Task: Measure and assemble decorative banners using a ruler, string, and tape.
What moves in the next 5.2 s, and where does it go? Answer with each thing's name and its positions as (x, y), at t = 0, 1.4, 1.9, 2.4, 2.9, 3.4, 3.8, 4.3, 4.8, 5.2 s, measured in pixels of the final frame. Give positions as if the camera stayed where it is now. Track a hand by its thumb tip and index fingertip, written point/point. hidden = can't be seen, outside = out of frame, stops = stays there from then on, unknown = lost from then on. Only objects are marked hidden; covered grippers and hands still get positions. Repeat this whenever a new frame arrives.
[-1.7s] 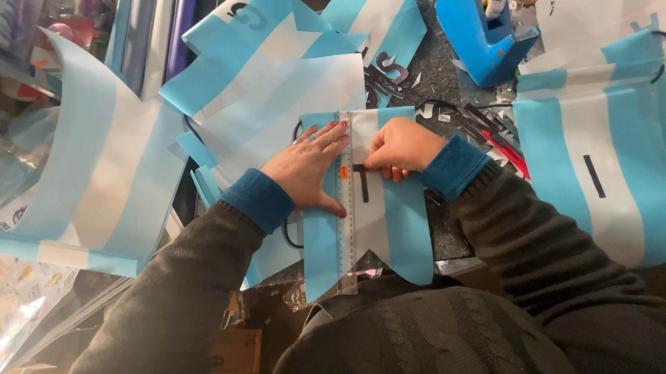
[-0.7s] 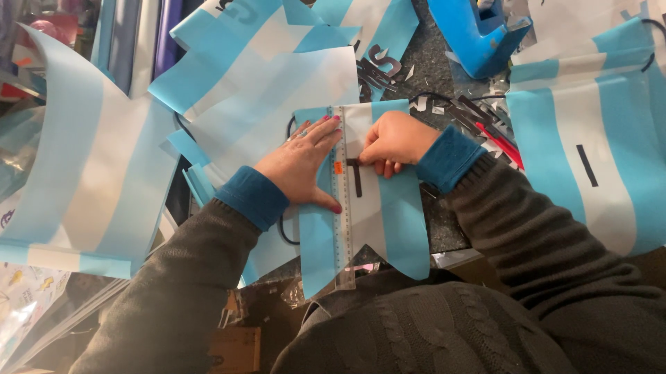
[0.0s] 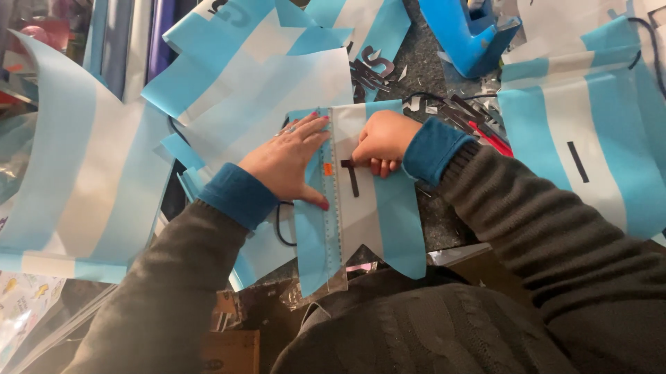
clear plastic ruler: (332, 199) (328, 229) (321, 238) (321, 252) stops
left hand: (325, 208)/(325, 131) (326, 188)/(328, 177) (348, 192)/(351, 189) (346, 198)/(349, 190) (355, 197)/(347, 186) (346, 201)/(347, 183) (343, 191)/(345, 188) stops
right hand: (357, 162)/(369, 165) (365, 176)/(356, 169) (367, 174)/(359, 167) (364, 172)/(359, 161) (365, 165)/(362, 157) (369, 174)/(361, 167) (358, 201)/(355, 196) (358, 194)/(353, 188) stops

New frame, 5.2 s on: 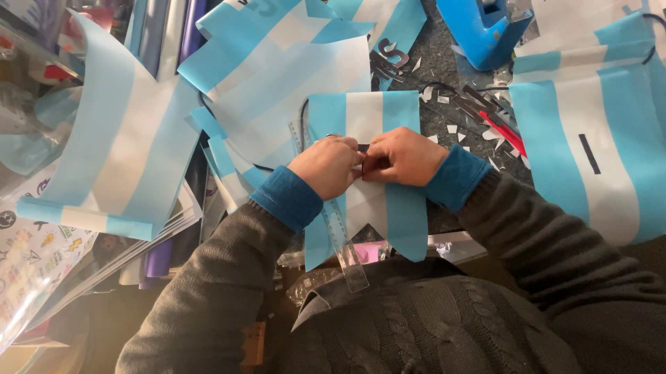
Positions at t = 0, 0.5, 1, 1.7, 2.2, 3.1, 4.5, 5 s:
left hand: (356, 173)/(357, 171) (353, 173)/(355, 172) (348, 168)/(361, 164) (359, 184)/(358, 167) (360, 156)/(361, 149) (357, 140)/(361, 148) stops
right hand: (370, 179)/(369, 172) (373, 178)/(371, 172) (372, 168)/(368, 163) (378, 163)/(364, 152) (365, 165)/(365, 150) (368, 154)/(357, 144) stops

